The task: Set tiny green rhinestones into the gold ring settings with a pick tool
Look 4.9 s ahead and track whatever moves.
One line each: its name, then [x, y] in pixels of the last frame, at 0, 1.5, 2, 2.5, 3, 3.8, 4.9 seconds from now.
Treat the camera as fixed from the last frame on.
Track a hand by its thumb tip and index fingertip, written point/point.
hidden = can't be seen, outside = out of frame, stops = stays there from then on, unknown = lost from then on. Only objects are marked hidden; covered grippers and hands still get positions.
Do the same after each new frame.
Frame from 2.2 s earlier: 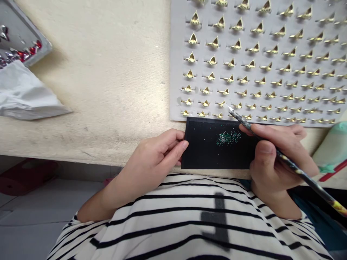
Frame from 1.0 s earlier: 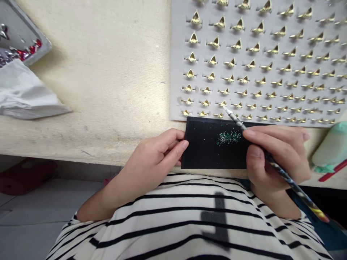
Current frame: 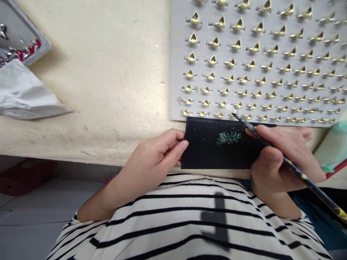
right hand: [266, 147]/[262, 130] [259, 142]/[255, 131] [260, 143]/[257, 130] [259, 145]/[255, 131] stops

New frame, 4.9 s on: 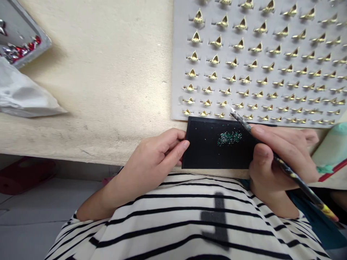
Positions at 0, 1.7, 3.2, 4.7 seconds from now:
patterned pick pencil with white tip: [284, 165] hidden [284, 163] [337, 192]
left hand: [190, 144]/[187, 150] [189, 143]/[186, 150] [194, 142]/[189, 141] [193, 141]/[190, 140]

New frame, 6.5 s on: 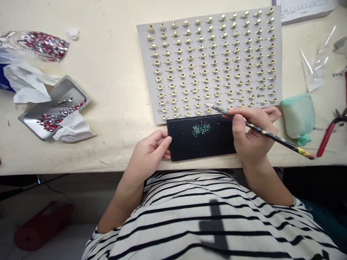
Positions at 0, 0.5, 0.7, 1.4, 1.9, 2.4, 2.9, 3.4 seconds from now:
patterned pick pencil with white tip: hidden hidden hidden [278, 132] [254, 150] [243, 148] [250, 147] [247, 145]
black tray of green rhinestones: [202, 136] [203, 136] [203, 137] [203, 137] [203, 136] [206, 139] [212, 139] [214, 136]
left hand: [173, 138]/[173, 140] [174, 137]/[174, 141] [174, 137]/[174, 140] [175, 138]/[172, 141] [174, 141]/[168, 136] [174, 146]/[172, 136] [179, 148]/[179, 140] [183, 146]/[182, 137]

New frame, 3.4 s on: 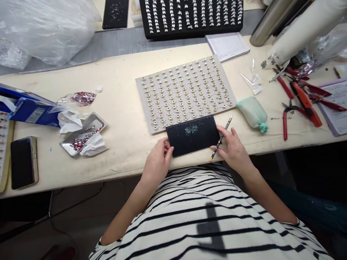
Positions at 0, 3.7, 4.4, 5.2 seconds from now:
patterned pick pencil with white tip: [221, 139] [212, 125] [210, 127] [205, 116]
black tray of green rhinestones: [193, 135] [187, 130] stops
left hand: [172, 148]/[172, 141] [204, 171]/[218, 165] [205, 167]/[218, 163] [204, 165]/[217, 162]
right hand: [214, 148]/[218, 128] [204, 127]/[201, 126] [203, 130]/[197, 127] [202, 118]/[197, 110]

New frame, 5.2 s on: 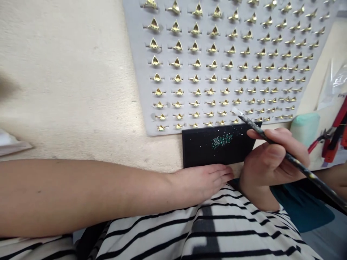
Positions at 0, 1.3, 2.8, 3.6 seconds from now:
patterned pick pencil with white tip: [293, 160] [282, 155] [279, 170] [285, 159]
right hand: [268, 147]/[273, 134] [258, 138]/[259, 126] [265, 162]/[253, 152] [258, 139]/[256, 127]

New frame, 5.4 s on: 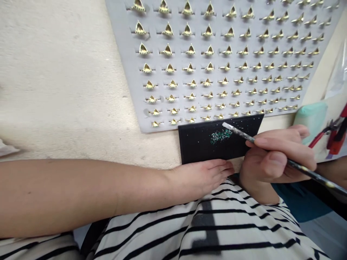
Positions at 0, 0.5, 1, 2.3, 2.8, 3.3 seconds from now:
patterned pick pencil with white tip: hidden hidden [291, 166] hidden [300, 167] [304, 164]

